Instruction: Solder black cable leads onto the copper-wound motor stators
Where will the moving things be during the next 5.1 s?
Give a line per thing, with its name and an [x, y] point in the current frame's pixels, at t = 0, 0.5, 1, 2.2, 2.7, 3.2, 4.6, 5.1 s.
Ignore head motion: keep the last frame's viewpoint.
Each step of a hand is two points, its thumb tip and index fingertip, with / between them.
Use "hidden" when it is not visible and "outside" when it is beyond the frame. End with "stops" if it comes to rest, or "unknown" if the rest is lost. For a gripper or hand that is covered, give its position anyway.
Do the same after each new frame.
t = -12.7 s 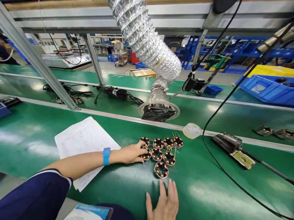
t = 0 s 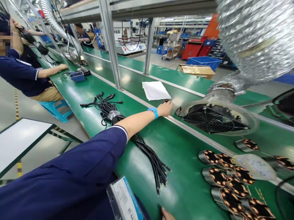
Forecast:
bundle of black cables: [117, 120] [117, 120] [117, 120] [117, 120] [117, 120] [117, 120] [128, 125] [148, 147]
copper-wound motor stator: [167, 101] [166, 103] [183, 123] hidden hidden hidden hidden hidden
copper-wound motor stator: [180, 112] [177, 108] [184, 130] hidden hidden hidden hidden hidden
copper-wound motor stator: [247, 145] [247, 145] [247, 145] hidden [230, 129] [231, 160] hidden hidden
copper-wound motor stator: [281, 163] [281, 163] [281, 163] [281, 163] [287, 151] [256, 185] hidden hidden
left hand: [169, 113]/[172, 107] [176, 112]/[175, 108] [184, 136]/[185, 135] unknown

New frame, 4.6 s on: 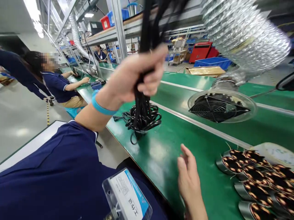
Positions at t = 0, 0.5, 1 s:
bundle of black cables: [143, 113] [159, 137] [173, 148]
left hand: [163, 48]/[156, 71] [143, 42]/[142, 56] [148, 107]/[146, 109]

